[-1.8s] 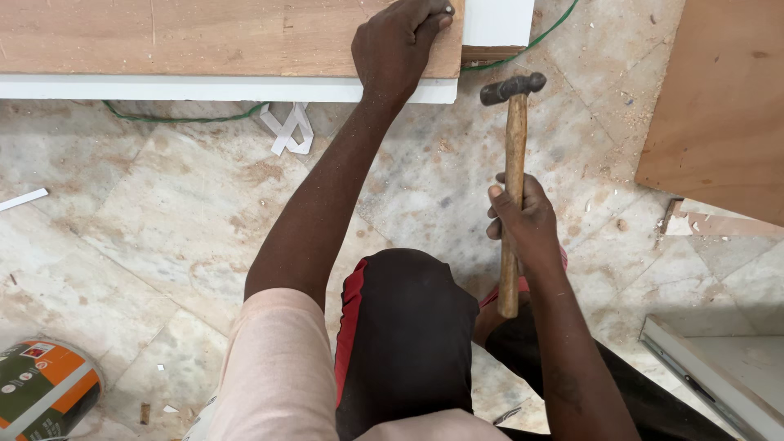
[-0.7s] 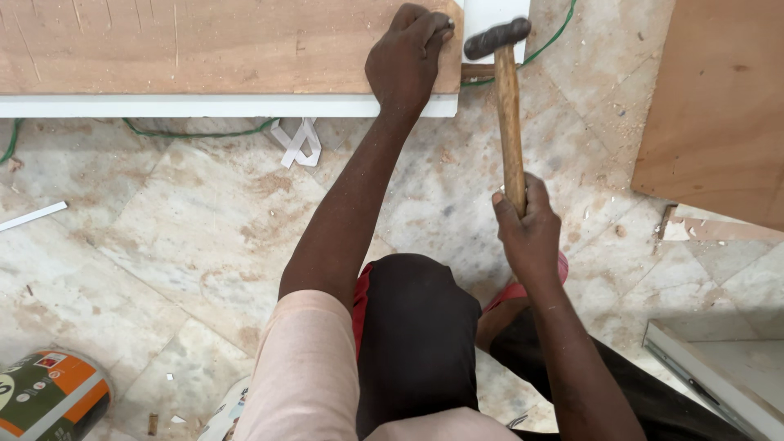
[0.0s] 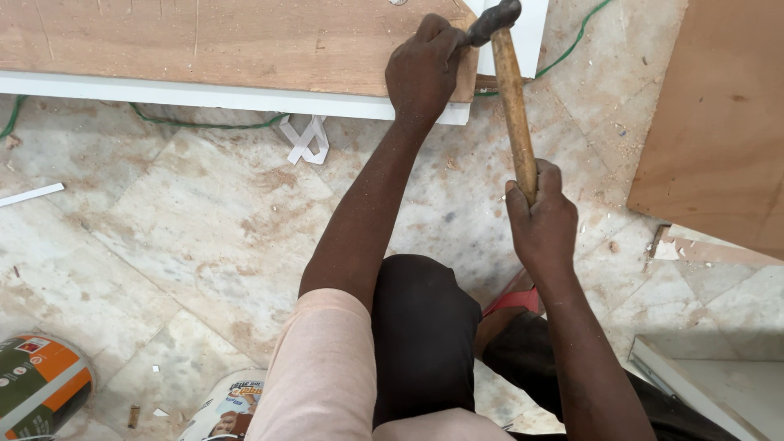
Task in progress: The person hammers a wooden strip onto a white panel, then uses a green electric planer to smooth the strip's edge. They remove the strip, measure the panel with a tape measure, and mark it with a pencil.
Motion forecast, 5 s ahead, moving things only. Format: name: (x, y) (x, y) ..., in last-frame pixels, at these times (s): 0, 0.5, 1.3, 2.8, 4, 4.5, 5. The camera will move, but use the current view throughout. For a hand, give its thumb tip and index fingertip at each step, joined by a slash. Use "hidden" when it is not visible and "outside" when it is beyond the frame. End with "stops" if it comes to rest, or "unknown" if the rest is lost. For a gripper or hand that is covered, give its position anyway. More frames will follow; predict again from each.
ball-peen hammer with wooden handle: (514, 108) (526, 103) (555, 135) (558, 95) (558, 99) (539, 101) (511, 106)
left hand: (465, 44)/(461, 42) (465, 47)/(461, 48) (438, 30)/(444, 26) (425, 106)/(428, 45) (429, 77)/(431, 42) (430, 70)/(425, 26) (420, 64)/(425, 20)
right hand: (510, 186)/(530, 166) (518, 184)/(539, 166) (534, 203)/(545, 194) (546, 131)/(545, 138) (544, 158)/(549, 151) (530, 185)/(550, 167) (507, 179)/(528, 164)

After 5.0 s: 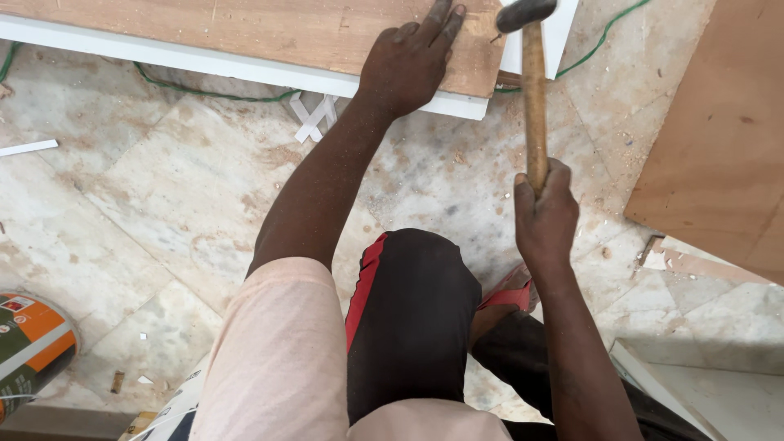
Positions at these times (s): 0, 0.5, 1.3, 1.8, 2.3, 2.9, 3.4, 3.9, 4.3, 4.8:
ball-peen hammer with wooden handle: (534, 104) (552, 99) (531, 103) (565, 113) (544, 118) (516, 226) (513, 227) (514, 230) (518, 228) (650, 210)
left hand: (445, 52)/(456, 7) (441, 54)/(454, 5) (440, 50)/(457, 3) (438, 54)/(456, 9) (443, 53)/(457, 8) (432, 114)/outside (430, 102)/outside (428, 103)/outside (432, 108)/outside (355, 146)/(352, 148)
right hand: (521, 177)/(544, 164) (532, 171)/(552, 162) (522, 174)/(545, 162) (528, 179)/(553, 165) (532, 184)/(548, 178) (501, 253)/(505, 260) (502, 258)/(504, 263) (503, 257)/(506, 261) (507, 257)/(509, 263) (615, 296)/(620, 272)

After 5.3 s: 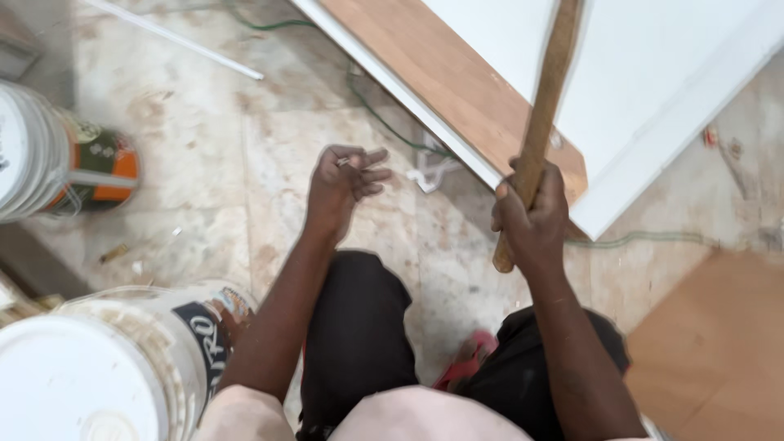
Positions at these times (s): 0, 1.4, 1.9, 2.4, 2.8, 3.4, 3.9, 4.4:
ball-peen hammer with wooden handle: (548, 104) outside hidden hidden outside outside outside outside
small metal nail: (344, 160) hidden hidden hidden outside outside outside outside
right hand: (505, 187)/(515, 170) outside unknown

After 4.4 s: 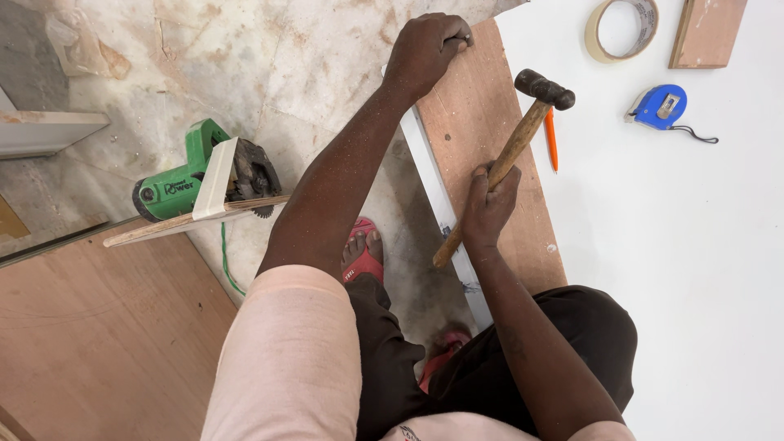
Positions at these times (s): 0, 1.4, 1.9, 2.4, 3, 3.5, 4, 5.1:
ball-peen hammer with wooden handle: (512, 149) (505, 147) (520, 143) (526, 128) (516, 118) (549, 112) (535, 118) (522, 128)
small metal nail: (466, 40) (472, 48) (465, 42) (466, 44) (480, 46) (492, 48) (494, 57) hidden
left hand: (464, 41)/(465, 41) (469, 50)/(468, 47) (466, 44)/(465, 45) (463, 47)/(464, 46) (464, 50)/(460, 49) (489, 51)/(487, 53) (491, 56)/(490, 56) (488, 58)/(486, 59)
right hand: (482, 171)/(487, 170) (484, 160)/(488, 158) (495, 174)/(508, 158) (507, 175)/(515, 167) (499, 161)/(511, 156) (525, 153)/(526, 153) (515, 167)/(526, 162) (508, 171)/(524, 162)

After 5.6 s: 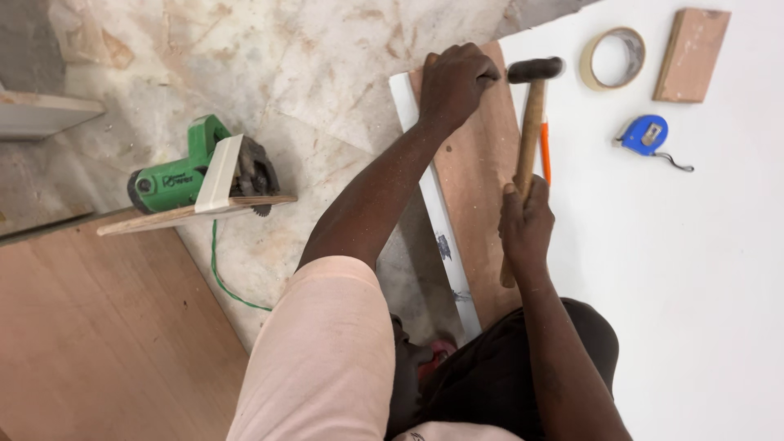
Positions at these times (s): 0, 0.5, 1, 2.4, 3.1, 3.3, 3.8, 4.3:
ball-peen hammer with wooden handle: (528, 147) (527, 152) (552, 166) (556, 165) (558, 164) (559, 160) (554, 149) (629, 147)
left hand: (490, 78)/(489, 81) (429, 82)/(419, 69) (433, 86)/(383, 55) (431, 82)/(414, 64) (459, 48)/(435, 69) (473, 38)/(445, 70) stops
right hand: (510, 187)/(515, 184) (482, 187)/(509, 185) (541, 180)/(542, 176) (547, 188)/(552, 171) (547, 197)/(561, 166) (547, 196)/(571, 164) (536, 197)/(555, 184) (561, 193)/(573, 194)

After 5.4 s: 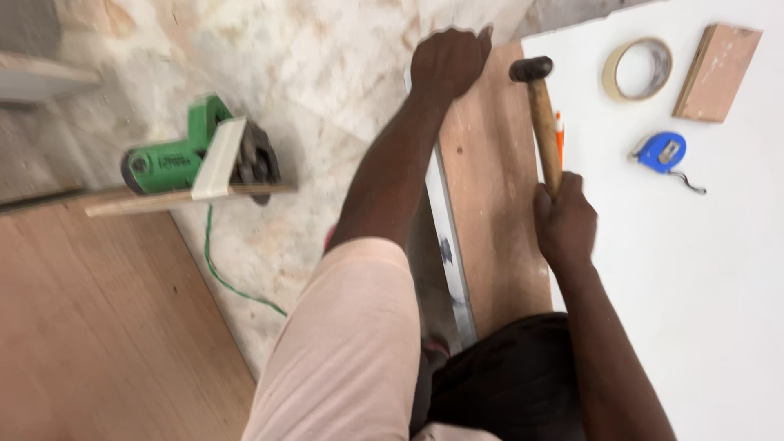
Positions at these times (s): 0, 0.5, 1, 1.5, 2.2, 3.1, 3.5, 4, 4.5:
ball-peen hammer with wooden handle: (545, 137) (598, 139) (584, 168) (571, 129) (602, 160) (595, 149) (574, 156) stops
left hand: (492, 26)/(467, 55) (493, 23)/(467, 62) (495, 19)/(467, 62) (499, 17)/(470, 58) (499, 16)/(470, 60) (492, 26)/(464, 59) (498, 47)/(460, 63) (487, 45)/(479, 45) (484, 65)/(478, 50)
right hand: (540, 189)/(559, 186) (575, 187)/(589, 182) (567, 188)/(583, 180) (569, 180)/(585, 175) (581, 179)/(596, 174) (570, 193)/(578, 198) (556, 199)/(562, 204) (557, 187)/(563, 190) (549, 192)/(553, 191)

